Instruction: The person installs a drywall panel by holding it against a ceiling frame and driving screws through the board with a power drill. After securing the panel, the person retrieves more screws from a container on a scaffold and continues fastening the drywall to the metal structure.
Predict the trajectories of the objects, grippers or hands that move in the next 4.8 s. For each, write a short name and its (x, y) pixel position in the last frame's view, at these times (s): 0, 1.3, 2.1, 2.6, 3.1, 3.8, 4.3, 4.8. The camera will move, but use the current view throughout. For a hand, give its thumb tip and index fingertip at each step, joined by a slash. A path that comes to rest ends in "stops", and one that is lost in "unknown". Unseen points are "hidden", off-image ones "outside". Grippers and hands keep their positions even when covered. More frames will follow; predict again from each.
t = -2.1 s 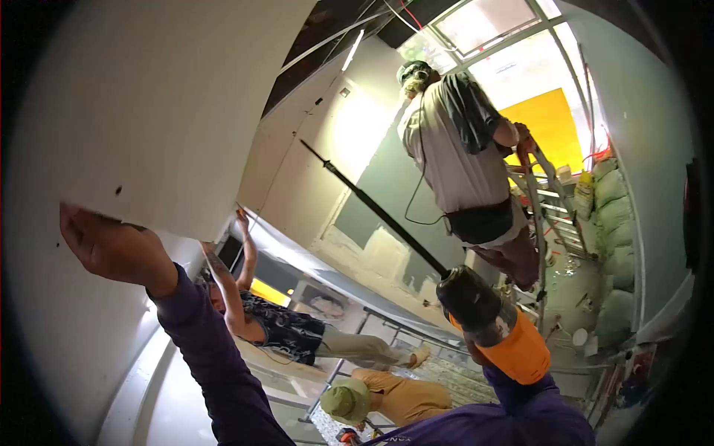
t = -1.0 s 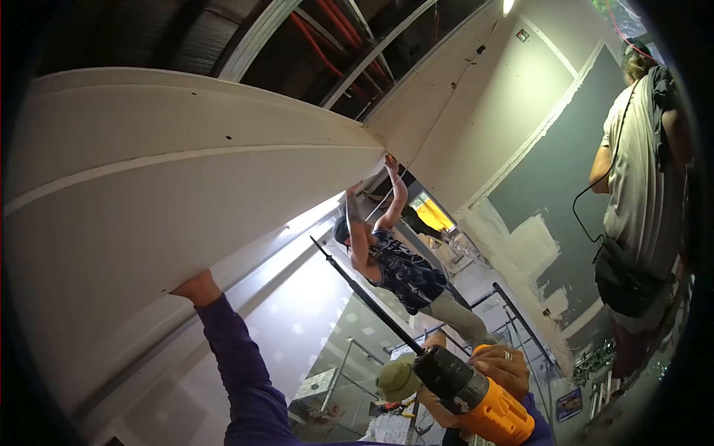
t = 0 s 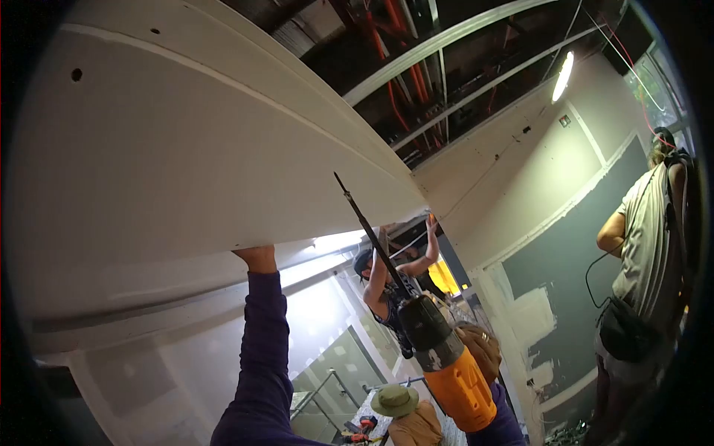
orange cordless drill: (446, 362) (442, 347) (436, 337) (424, 337) (457, 334) (393, 366) (380, 352) (401, 345)
small drywall screw: (338, 180) (335, 154) (341, 146) hidden hidden hidden hidden hidden
small drywall screw: hidden hidden hidden hidden hidden (360, 256) (345, 261) (360, 252)
left hand: (220, 227)/(229, 203) (234, 218)/(235, 202) (238, 221)/(242, 205) (268, 242)/(268, 237) (409, 353)/(411, 351) (369, 267)/(371, 270) (353, 256)/(353, 262) (363, 249)/(370, 253)
right hand: (440, 351)/(455, 326) (429, 343)/(442, 319) (423, 327)/(438, 300) (425, 316)/(434, 296) (450, 319)/(461, 303) (391, 360)/(399, 347) (373, 352)/(378, 341) (388, 349)/(398, 336)

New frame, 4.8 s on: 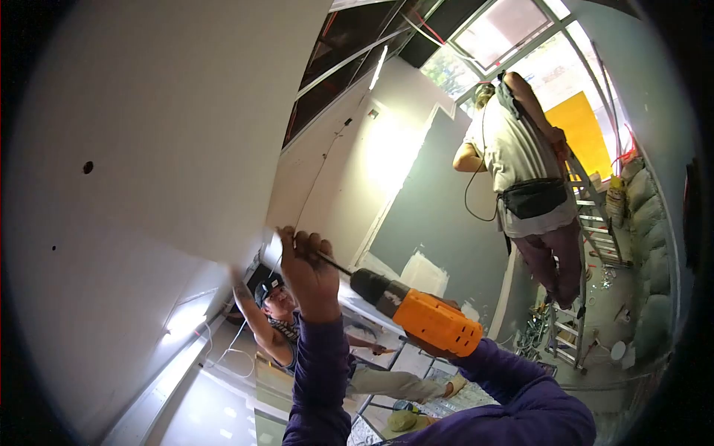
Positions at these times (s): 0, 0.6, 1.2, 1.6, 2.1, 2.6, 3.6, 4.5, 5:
orange cordless drill: (418, 312) (418, 243) (416, 229) (409, 229) (416, 220) (419, 217) (420, 217) (407, 227) (407, 216)
small drywall screw: (279, 231) (289, 147) (296, 157) (285, 163) (279, 150) (283, 143) (276, 134) (274, 129) hidden
left hand: (277, 232)/(291, 231) (154, 236)/(139, 227) (130, 254)/(131, 235) (125, 257)/(131, 233) unknown
right hand: (405, 335)/(407, 305) (401, 262)/(404, 238) (400, 238)/(402, 213) (397, 235)/(395, 213) (397, 222)/(395, 202) (403, 220)/(399, 198) (402, 222)/(399, 195) (389, 232)/(391, 202) (390, 220)/(393, 193)

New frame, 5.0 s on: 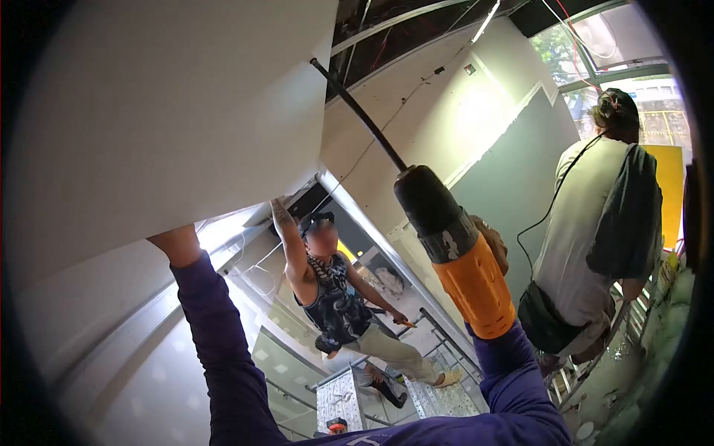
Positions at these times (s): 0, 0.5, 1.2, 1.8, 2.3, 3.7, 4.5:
orange cordless drill: (460, 256) (494, 196) (550, 101) (475, 324) (441, 386) hidden (315, 264)
left hand: (176, 180)/(151, 167) (169, 130)/(145, 115) (182, 26)/(161, 17) (374, 304)/(372, 310) (398, 411)/(403, 408) (460, 406)/(467, 401) (264, 187)/(258, 183)
right hand: (436, 250)/(454, 214) (471, 184)/(491, 146) (528, 88)/(535, 49) (446, 325)/(459, 304) (418, 395)/(422, 386) outside/(607, 409) (321, 266)/(341, 234)

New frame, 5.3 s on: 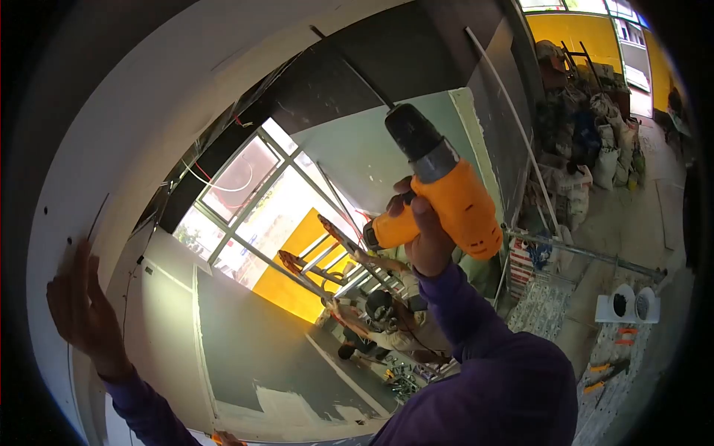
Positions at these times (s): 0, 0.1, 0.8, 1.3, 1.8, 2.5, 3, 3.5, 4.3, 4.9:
orange cordless drill: (444, 192) (447, 162) (388, 241) (245, 416) (230, 427) (195, 437) (186, 421) (171, 416) (153, 419) (154, 430)
left hand: (87, 263)/(80, 244) (87, 262)/(82, 243) (78, 358)/(63, 355) unknown
right hand: (419, 204)/(413, 181) (425, 171)/(420, 152) (373, 260)/(357, 234) (245, 432)/(228, 409) (230, 438)/(214, 420) outside/(186, 433) (187, 431)/(177, 416) (171, 424)/(163, 410) (149, 419)/(146, 417) (150, 424)/(140, 422)

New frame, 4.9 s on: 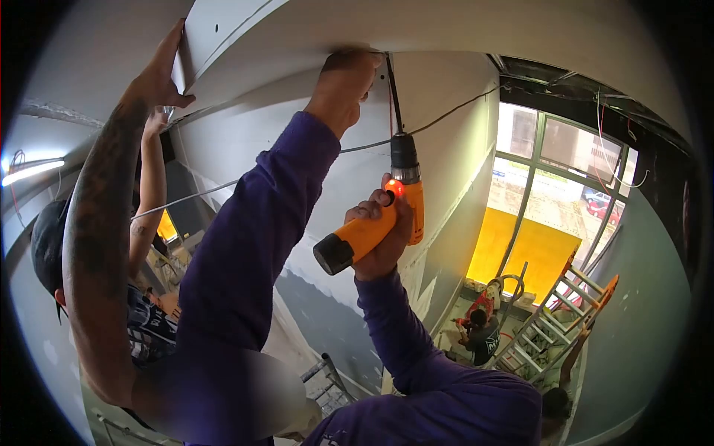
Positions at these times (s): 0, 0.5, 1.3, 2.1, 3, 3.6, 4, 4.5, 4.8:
orange cordless drill: (390, 212) (375, 215) (372, 220) (402, 259) (431, 334) (461, 318) (466, 297) (445, 314) (417, 357)
small drywall screw: hidden hidden hidden hidden (316, 153) (403, 123) (407, 98) (371, 107) (346, 163)
left hand: (382, 59)/(373, 65) (383, 60)/(372, 65) (385, 58)/(374, 63) (393, 58)/(380, 65) (325, 157)/(335, 166) (315, 160)/(292, 147) (300, 269)/(283, 237) (83, 156)/(77, 147) (137, 63)/(121, 46)
right hand: (402, 200)/(387, 176) (392, 201)/(375, 179) (391, 206)/(373, 183) (421, 248)/(403, 222) (399, 338)/(411, 305) (425, 317)/(445, 290) (432, 297)/(445, 269) (409, 314)/(429, 281) (385, 357)/(390, 336)

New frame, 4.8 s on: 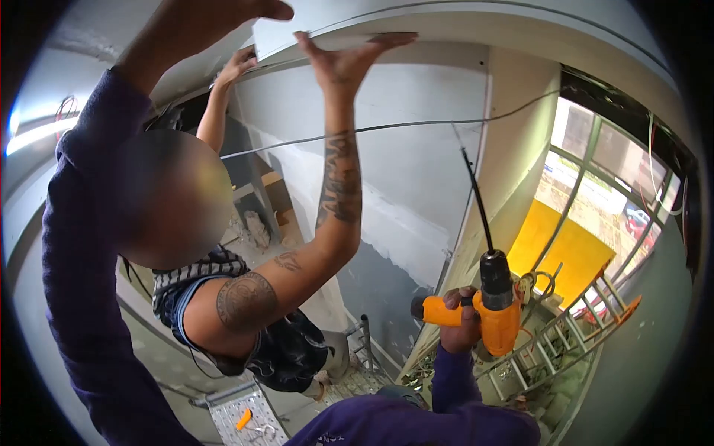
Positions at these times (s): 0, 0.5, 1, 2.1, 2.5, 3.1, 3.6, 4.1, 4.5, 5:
orange cordless drill: (493, 312) (499, 322) (430, 265) (276, 173) (273, 172) (273, 179) (277, 171) (273, 169) (271, 164) (282, 156)
small drywall screw: (457, 135) (471, 163) (379, 168) hidden hidden hidden (253, 69) (251, 68) (243, 71) (253, 64)
left hand: (291, 1)/outside (359, 16)/outside (365, 34)/(343, 17) (250, 61)/(248, 62) (247, 62)/(244, 63) (257, 60)/(248, 46) (260, 59)/(252, 41) (259, 61)/(252, 45) stops
right hand: (467, 309)/(473, 291) (478, 322)/(488, 303) (414, 270)/(414, 251) (257, 54)/(317, 40) (252, 55)/(324, 43) (248, 57)/(311, 42) (250, 54)/(311, 40) (250, 53)/(308, 40) (241, 56)/(311, 47) (248, 54)/(317, 40)

